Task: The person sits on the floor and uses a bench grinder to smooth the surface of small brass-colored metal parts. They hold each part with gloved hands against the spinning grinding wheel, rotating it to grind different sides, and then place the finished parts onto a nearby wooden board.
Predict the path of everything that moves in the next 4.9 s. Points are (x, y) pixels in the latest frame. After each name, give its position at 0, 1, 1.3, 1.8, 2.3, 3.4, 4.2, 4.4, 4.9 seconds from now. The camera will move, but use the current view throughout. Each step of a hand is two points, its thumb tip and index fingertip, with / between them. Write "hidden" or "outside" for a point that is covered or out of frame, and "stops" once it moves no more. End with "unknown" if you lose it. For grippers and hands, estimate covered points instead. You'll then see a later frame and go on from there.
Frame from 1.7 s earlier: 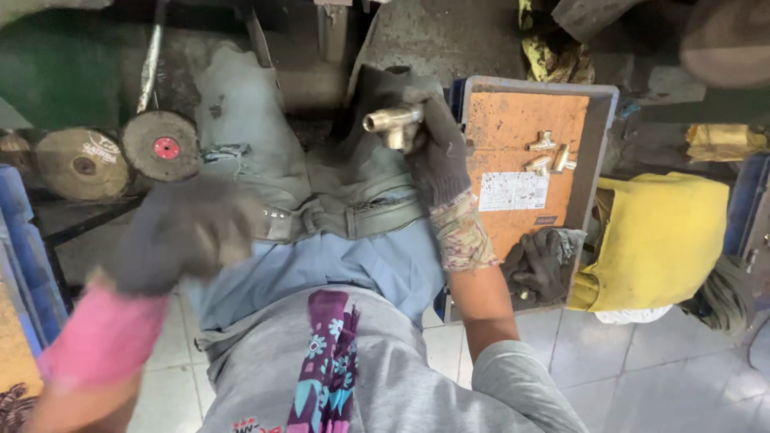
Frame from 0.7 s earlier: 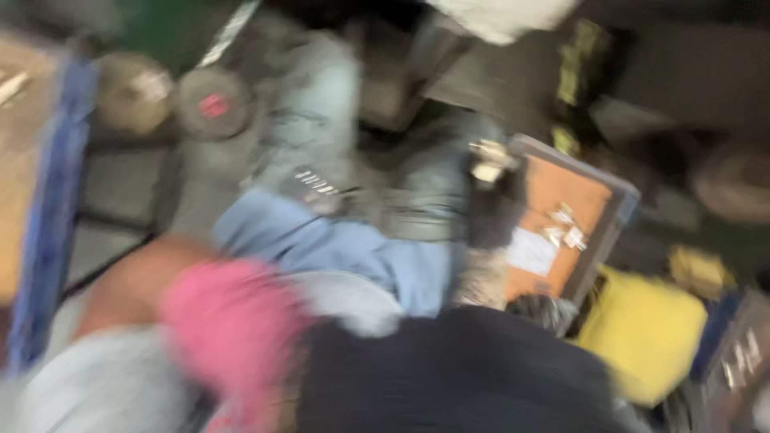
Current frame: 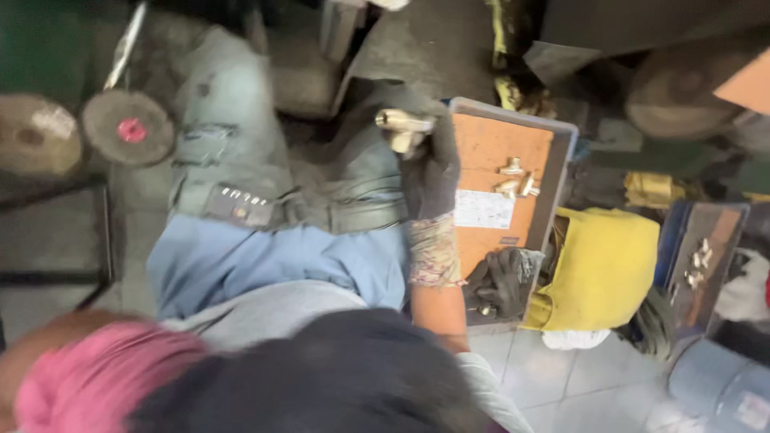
brass T-shaped pipe fitting: (401, 125) (369, 124) (370, 74) (364, 59) (364, 71) (379, 59) (373, 54) (375, 52) (379, 76)
short steel holding rod: (427, 124) (404, 133) (403, 80) (389, 59) (383, 73) (405, 64) (400, 56) (406, 53) (392, 74)
left hand: (443, 342)/(489, 300) (333, 112)/(338, 111) (343, 73)/(335, 58) (345, 63)/(340, 43) (351, 57)/(349, 47) (363, 53)/(358, 44) (352, 50)/(347, 40) (352, 42)/(344, 44) (364, 59)/(362, 57)
right hand: (454, 126)/(436, 118) (414, 151)/(415, 126) (403, 87)/(400, 73) (398, 60)/(391, 62) (393, 60)/(382, 66) (403, 65)/(403, 55) (411, 55)/(405, 63) (410, 54)/(406, 49) (404, 60)/(391, 71)

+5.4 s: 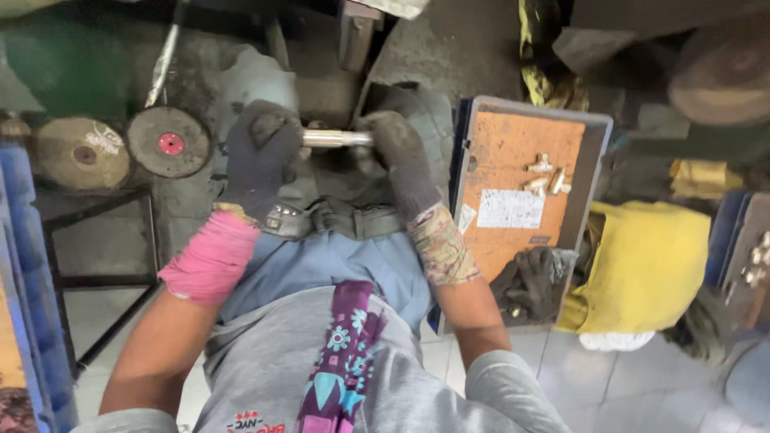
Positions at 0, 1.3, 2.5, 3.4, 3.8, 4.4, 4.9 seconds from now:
brass T-shaped pipe fitting: (537, 185) (537, 185) (482, 238) (475, 225) (434, 155) (340, 58) (344, 70)
short steel holding rod: (359, 138) (502, 162) (499, 245) (489, 239) (480, 169) (375, 57) (364, 68)
left hand: (289, 127)/(277, 119) (248, 107)/(245, 104) (214, 101)/(214, 104) (241, 90)/(245, 94) (383, 134)/(385, 129) (317, 55)/(310, 38) (329, 69)/(331, 43)
right hand: (388, 118)/(372, 120) (508, 174)/(510, 169) (501, 245)/(500, 239) (498, 241)/(498, 235) (478, 176)/(481, 156) (374, 57)/(370, 50) (373, 56)/(366, 57)

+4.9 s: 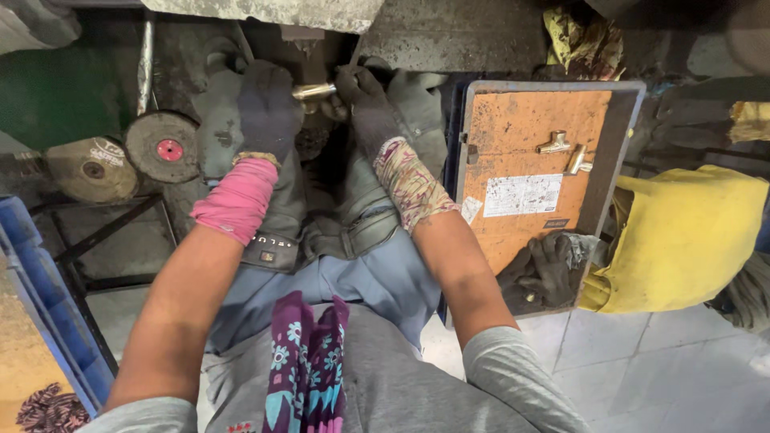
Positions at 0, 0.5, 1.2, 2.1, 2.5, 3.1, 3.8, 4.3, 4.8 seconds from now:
left hand: (292, 94)/(285, 70) (289, 99)/(280, 81) (291, 96)/(281, 86) (287, 95)/(276, 64) (280, 90)/(253, 76) (282, 67)/(280, 71) (285, 93)/(274, 77) (288, 76)/(281, 76) (291, 73)/(286, 79)
right hand: (339, 73)/(332, 74) (337, 75)/(331, 78) (342, 75)/(335, 88) (350, 82)/(341, 87) (342, 95)/(340, 78) (340, 72)/(333, 67) (340, 80)/(339, 95) (341, 88)/(341, 71) (344, 72)/(337, 76)

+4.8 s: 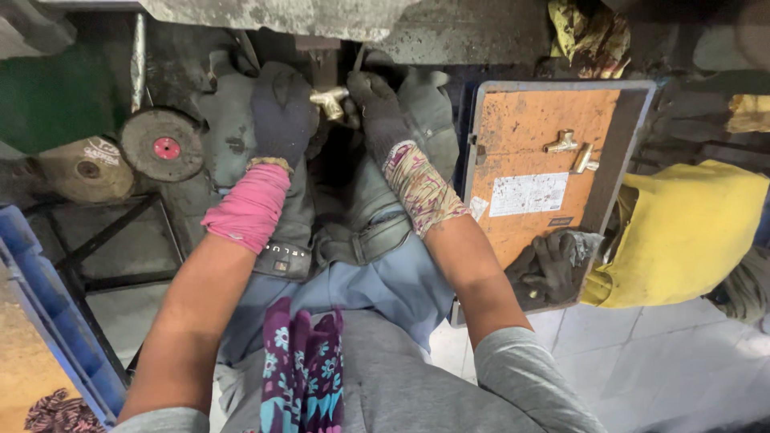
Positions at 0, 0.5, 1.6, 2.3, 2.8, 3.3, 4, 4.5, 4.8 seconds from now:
brass T-shaped pipe fitting: (327, 100) (318, 96) (318, 129) (352, 279) (290, 245) hidden hidden hidden hidden
brass T-shaped pipe fitting: (562, 143) (562, 143) (562, 143) (562, 143) (562, 143) (562, 143) (562, 143) (562, 143) (537, 151)
short steel holding rod: (344, 91) (343, 90) (355, 112) (364, 239) (349, 205) (407, 162) (499, 142) (568, 156) (545, 169)
left hand: (302, 79)/(298, 85) (292, 83)/(285, 81) (296, 133)/(284, 135) (340, 304)/(356, 296) (270, 273)/(271, 262) outside (219, 188)/(199, 175) (258, 212)/(231, 181) (252, 201)/(227, 178)
right hand: (353, 78)/(346, 82) (359, 88)/(348, 86) (361, 115)/(356, 102) (364, 249)/(344, 204) (363, 201)/(355, 178) (412, 165)/(409, 163) (518, 152)/(518, 142) (578, 162)/(582, 158) (556, 175)/(559, 168)

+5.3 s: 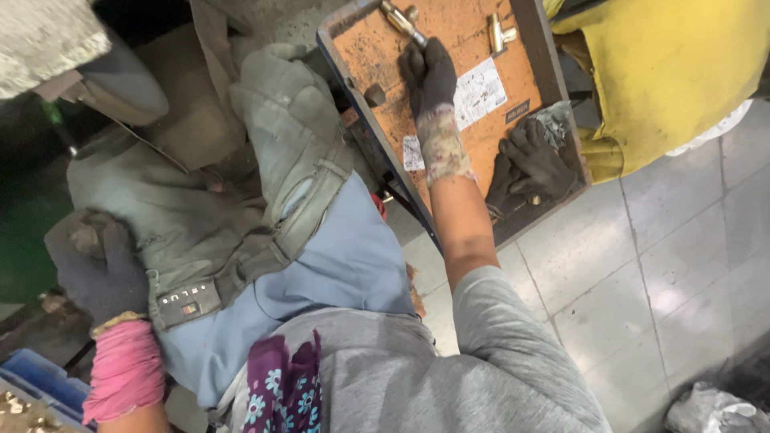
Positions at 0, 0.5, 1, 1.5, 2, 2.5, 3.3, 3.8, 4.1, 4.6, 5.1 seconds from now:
brass T-shaped pipe fitting: (399, 19) (262, 142) (180, 205) (169, 170) (146, 150) (155, 113) (131, 137) (133, 215) (124, 171) (152, 119) (165, 123)
short steel holding rod: (419, 38) (324, 125) (232, 174) (221, 145) (195, 124) (205, 87) (193, 101) (205, 162) (190, 127) (191, 102) (201, 106)
small dark polishing compound block: (374, 95) (374, 95) (374, 95) (387, 82) (343, 56) (184, 111) (277, 19) (356, 66) (385, 84) stops
left hand: (112, 233)/(84, 225) (193, 194)/(175, 176) (170, 207)/(168, 193) (142, 184)/(147, 173) (130, 157)/(134, 157) (159, 114)/(157, 118) (139, 135)/(140, 133) (139, 204)/(133, 189) (136, 172)/(128, 164) (152, 120)/(153, 118) (171, 122)/(170, 124)
right hand: (429, 39)/(422, 50) (349, 109)/(326, 120) (244, 166)/(233, 159) (380, 70)/(395, 71) (340, 58)/(337, 52) (173, 112)/(180, 123) (263, 48)/(271, 26) (323, 102)/(325, 79) (189, 134)/(174, 115) (196, 94)/(198, 99) (196, 86)/(196, 96)

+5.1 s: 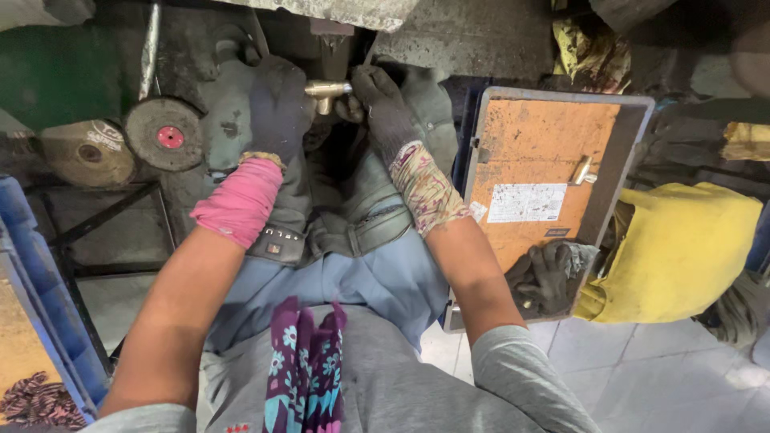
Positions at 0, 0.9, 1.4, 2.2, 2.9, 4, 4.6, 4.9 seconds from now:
short steel holding rod: (346, 88) (346, 85) (348, 86) (362, 94) (348, 85) (353, 84) (357, 80) (360, 78)
right hand: (356, 71)/(348, 77) (356, 66)/(347, 81) (357, 62)/(348, 83) (363, 106)/(359, 80) (359, 79)/(353, 75) (362, 80)/(357, 74) (358, 67)/(348, 83) (373, 96)/(365, 83)

